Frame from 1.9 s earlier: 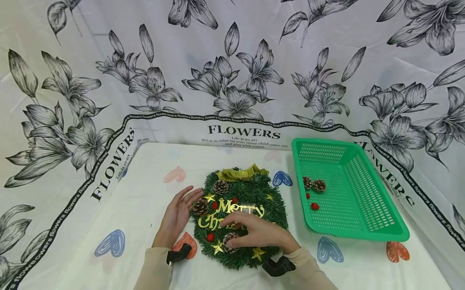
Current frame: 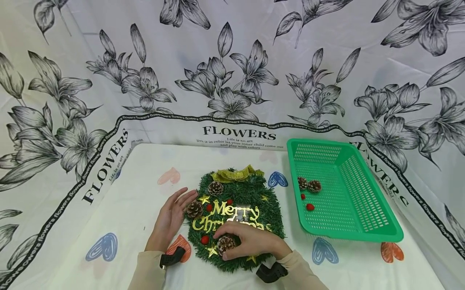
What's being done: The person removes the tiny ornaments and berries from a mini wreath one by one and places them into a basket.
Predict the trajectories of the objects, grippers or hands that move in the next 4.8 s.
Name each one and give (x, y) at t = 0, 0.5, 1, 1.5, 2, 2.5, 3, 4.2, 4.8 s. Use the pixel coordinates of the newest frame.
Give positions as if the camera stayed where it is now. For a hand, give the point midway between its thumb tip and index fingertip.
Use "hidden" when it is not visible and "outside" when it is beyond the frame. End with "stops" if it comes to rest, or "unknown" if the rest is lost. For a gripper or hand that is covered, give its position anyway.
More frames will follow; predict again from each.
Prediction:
brown pine cone: (227, 245) (227, 245) (226, 245) (227, 246) (226, 246) (226, 243) (229, 239) (236, 230) (238, 227)
right hand: (212, 249) (212, 250) (214, 253) (213, 253) (212, 251) (212, 247) (214, 245) (223, 233) (225, 230)

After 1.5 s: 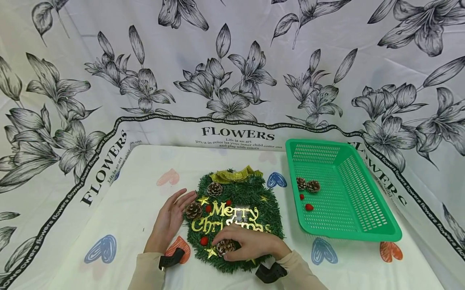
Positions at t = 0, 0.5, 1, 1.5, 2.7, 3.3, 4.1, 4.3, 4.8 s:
brown pine cone: (226, 246) (225, 247) (226, 244) (228, 240) (235, 231) (238, 228) (242, 220) stops
right hand: (212, 254) (211, 252) (211, 248) (214, 245) (222, 234) (224, 231) (229, 222) stops

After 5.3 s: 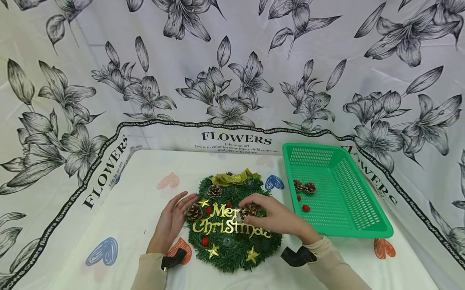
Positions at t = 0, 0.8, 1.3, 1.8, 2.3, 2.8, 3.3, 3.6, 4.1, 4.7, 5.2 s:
brown pine cone: (248, 213) (254, 205) (258, 200) (264, 193) (270, 189) (275, 184) (282, 178) (286, 174) (293, 168) (299, 163) (304, 160)
right hand: (236, 214) (241, 207) (247, 201) (253, 194) (259, 190) (265, 184) (271, 177) (276, 172) (282, 166) (289, 161) (294, 156)

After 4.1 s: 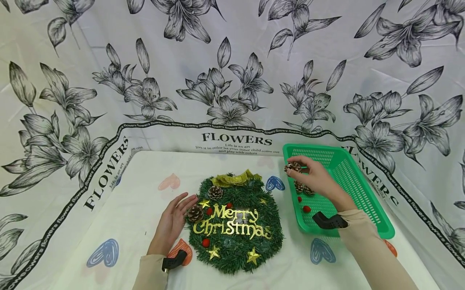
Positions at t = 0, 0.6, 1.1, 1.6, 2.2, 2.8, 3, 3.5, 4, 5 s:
brown pine cone: (294, 169) (300, 164) (305, 160) (308, 157) (311, 155) (313, 156) (313, 156) (315, 159) (316, 160) (314, 165)
right hand: (283, 167) (290, 162) (295, 157) (298, 153) (301, 152) (302, 152) (303, 153) (305, 156) (305, 157) (303, 163)

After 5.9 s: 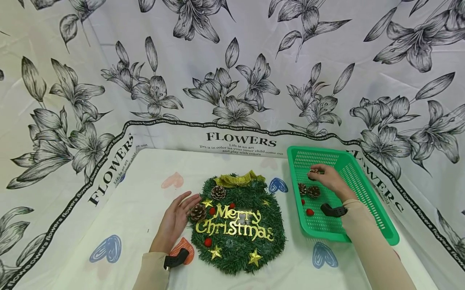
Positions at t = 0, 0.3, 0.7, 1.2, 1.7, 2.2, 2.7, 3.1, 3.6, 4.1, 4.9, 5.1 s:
brown pine cone: (317, 172) (316, 174) (313, 177) (309, 180) stops
right hand: (305, 171) (305, 173) (304, 173) (304, 170) (299, 162) (289, 157) (277, 159) (267, 161) (257, 165) (245, 170) (235, 180) (234, 184)

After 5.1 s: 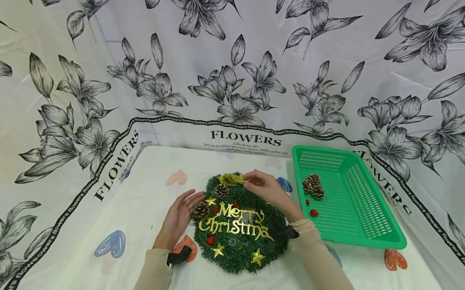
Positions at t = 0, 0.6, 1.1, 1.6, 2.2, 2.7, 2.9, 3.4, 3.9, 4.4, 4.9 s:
right hand: (238, 183) (234, 190) (233, 193) (231, 197) (231, 201) (228, 206) stops

